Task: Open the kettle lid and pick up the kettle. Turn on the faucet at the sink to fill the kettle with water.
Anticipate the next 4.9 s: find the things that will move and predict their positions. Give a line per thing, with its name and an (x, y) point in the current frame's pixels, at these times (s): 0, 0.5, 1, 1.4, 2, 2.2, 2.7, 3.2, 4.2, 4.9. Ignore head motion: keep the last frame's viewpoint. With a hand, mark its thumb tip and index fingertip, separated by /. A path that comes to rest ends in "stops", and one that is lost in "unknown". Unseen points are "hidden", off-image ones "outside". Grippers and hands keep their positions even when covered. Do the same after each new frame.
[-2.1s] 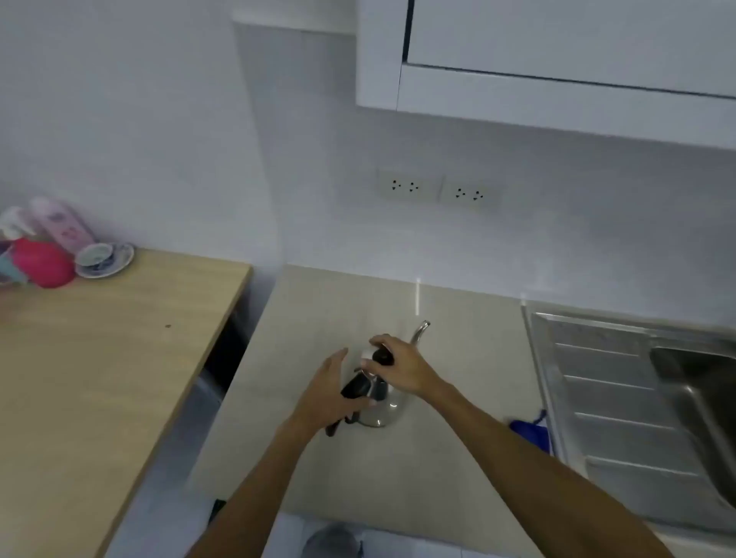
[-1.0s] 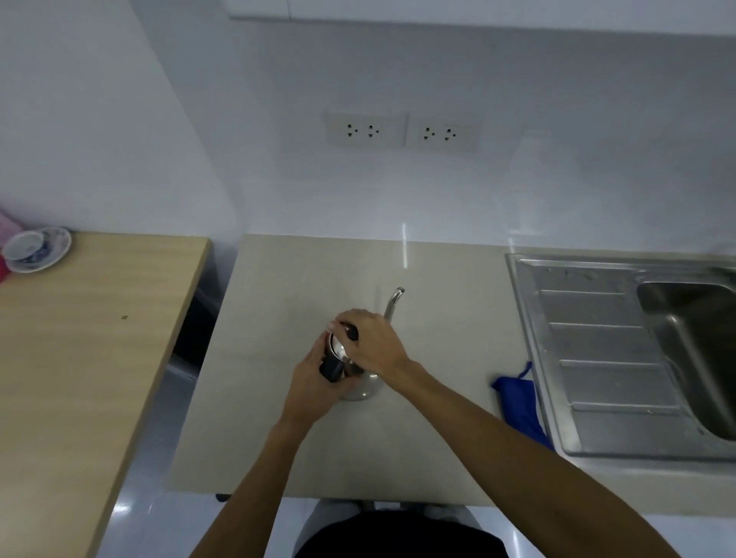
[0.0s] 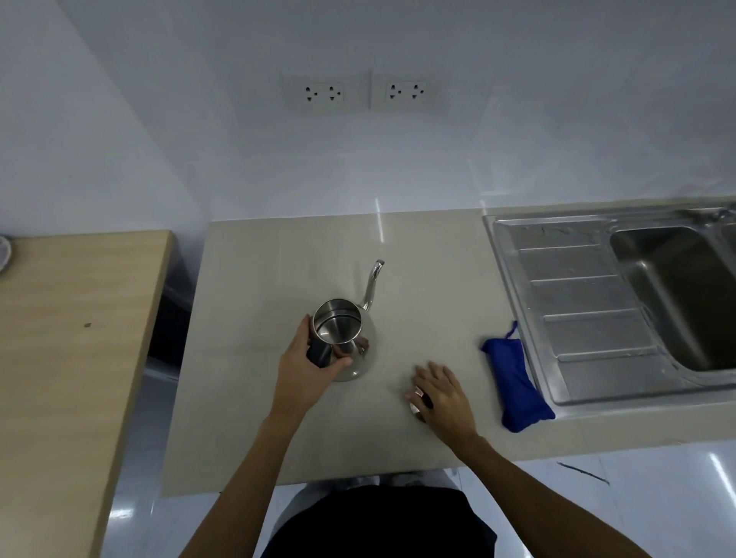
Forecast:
steel gooseneck kettle with black handle: (342, 339) (341, 340) (339, 338) (364, 336) (556, 339) (649, 345) outside outside outside outside
left hand: (351, 361)/(319, 316) (337, 373)/(301, 334) (300, 360)/(321, 381) (348, 362)/(359, 389) (550, 361)/(561, 392) (655, 369)/(676, 401) outside outside outside outside
right hand: (410, 391)/(415, 383) (407, 357)/(412, 353) (361, 298)/(359, 319) (384, 299)/(375, 311) (574, 315)/(564, 331) (670, 330)/(646, 342) outside/(726, 325) outside/(707, 289) outside outside

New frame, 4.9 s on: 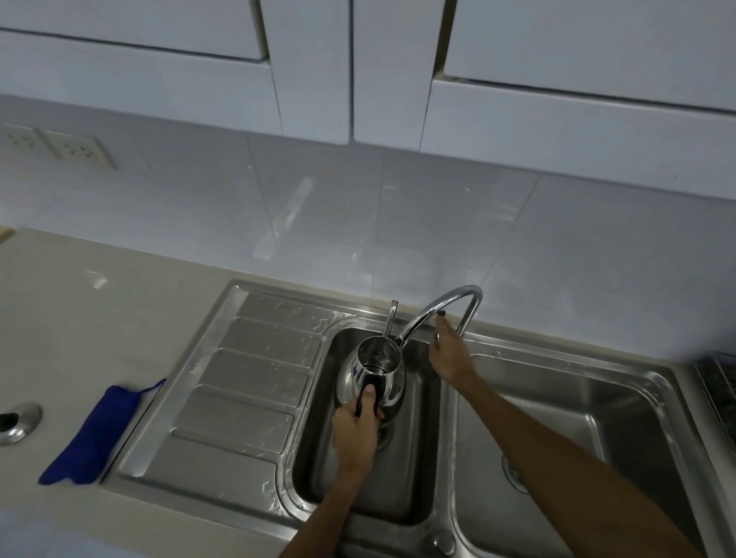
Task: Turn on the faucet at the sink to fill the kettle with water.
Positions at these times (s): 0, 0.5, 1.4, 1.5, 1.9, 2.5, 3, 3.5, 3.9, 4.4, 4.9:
steel gooseneck kettle with black handle: (375, 372) (387, 366) stops
left hand: (369, 391)/(381, 417) (381, 383)/(394, 409) (396, 393)/(403, 417) (394, 395)/(401, 419) (389, 397)/(396, 422) stops
right hand: (436, 345)/(440, 320) (420, 387)/(395, 393) (429, 377)/(407, 380) (429, 377)/(405, 377) (423, 375)/(398, 376) (416, 372)/(390, 376) stops

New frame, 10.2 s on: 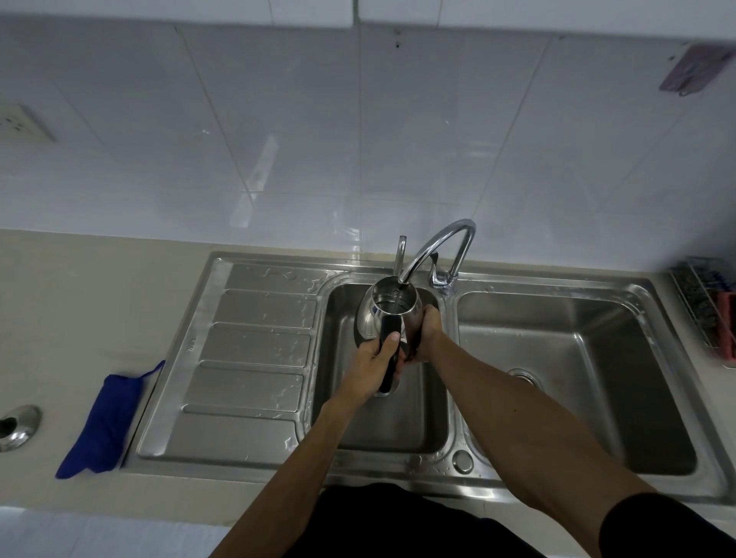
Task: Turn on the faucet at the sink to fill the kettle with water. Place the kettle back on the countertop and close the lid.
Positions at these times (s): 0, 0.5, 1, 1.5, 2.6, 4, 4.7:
steel gooseneck kettle with black handle: (391, 312) (392, 312) (393, 313) (391, 315) (392, 308) (303, 373) outside
chrome faucet lever: (435, 262) (435, 262) (435, 262) (435, 262) (436, 259) (426, 286) hidden
left hand: (394, 335)/(402, 361) (395, 336)/(402, 361) (396, 335)/(404, 359) (377, 330)/(399, 357) (376, 322)/(396, 346) (262, 396)/(289, 436) outside
right hand: (419, 309)/(393, 322) (419, 308)/(393, 324) (421, 309)/(394, 324) (420, 313)/(390, 326) (433, 261)/(429, 255) (336, 335)/(324, 351) (29, 383)/(22, 400)

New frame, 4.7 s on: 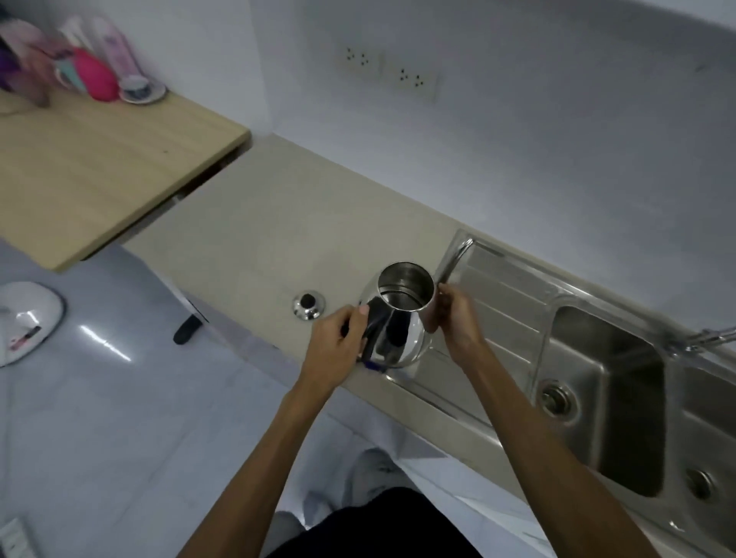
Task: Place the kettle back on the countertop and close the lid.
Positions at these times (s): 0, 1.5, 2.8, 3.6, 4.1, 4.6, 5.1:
steel gooseneck kettle with black handle: (399, 313) (279, 211) (297, 236) (292, 229) stops
round steel lid with black knob: (308, 304) (308, 304) (308, 304) (307, 303) (307, 209) (293, 207) (291, 204)
left hand: (362, 307)/(359, 340) (252, 193)/(240, 206) (266, 208)/(259, 225) (268, 228)/(262, 227) (273, 227)/(288, 194) (279, 231)/(295, 204) (280, 231)/(295, 205)
right hand: (437, 289)/(432, 299) (312, 209)/(312, 208) (336, 231)/(340, 238) (294, 303)/(308, 294) (300, 206)/(313, 199) (291, 205)/(301, 203) (291, 204)/(302, 201)

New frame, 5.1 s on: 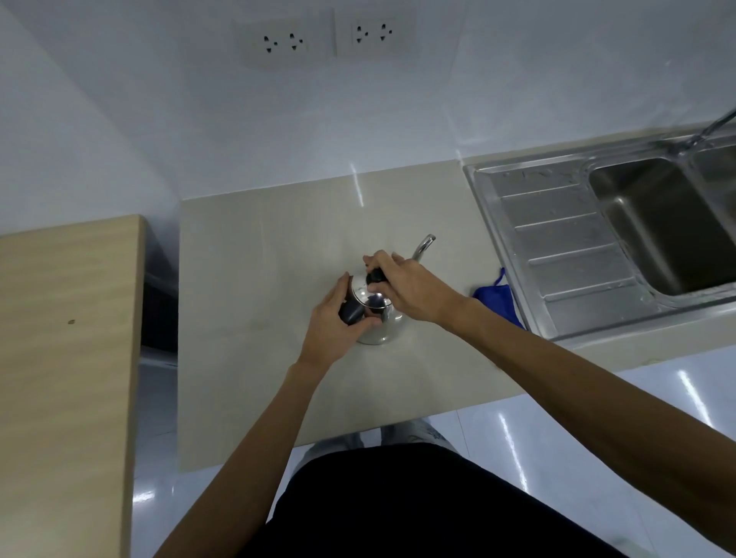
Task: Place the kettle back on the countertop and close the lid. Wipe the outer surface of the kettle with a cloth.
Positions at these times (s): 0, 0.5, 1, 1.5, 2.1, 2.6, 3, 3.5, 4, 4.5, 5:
steel gooseneck kettle with black handle: (375, 311) (377, 309) (395, 307) (396, 306) (394, 306) (394, 305) (390, 304) (393, 304) (387, 299) stops
round steel lid with black knob: (371, 284) (377, 283) (392, 286) stops
blue cloth: (497, 306) (497, 306) (508, 310) (496, 325) (461, 315) (453, 299) (433, 288) (420, 294) (415, 287) (418, 307) (421, 305)
left hand: (381, 321)/(356, 277) (388, 317)/(367, 282) (393, 297)/(353, 262) (404, 291)/(371, 254) (404, 289)/(371, 254) (395, 283)/(371, 257) (391, 281)/(373, 260) (378, 273)/(372, 258) stops
right hand: (372, 284)/(375, 270) (375, 286)/(380, 255) (489, 342)/(500, 314) (450, 356)/(471, 329) (433, 367)/(436, 321) (437, 321)/(448, 293) (421, 313)/(421, 290) (414, 284)/(402, 276) (424, 292)/(412, 275) (415, 324)/(420, 304) (405, 318)/(419, 303)

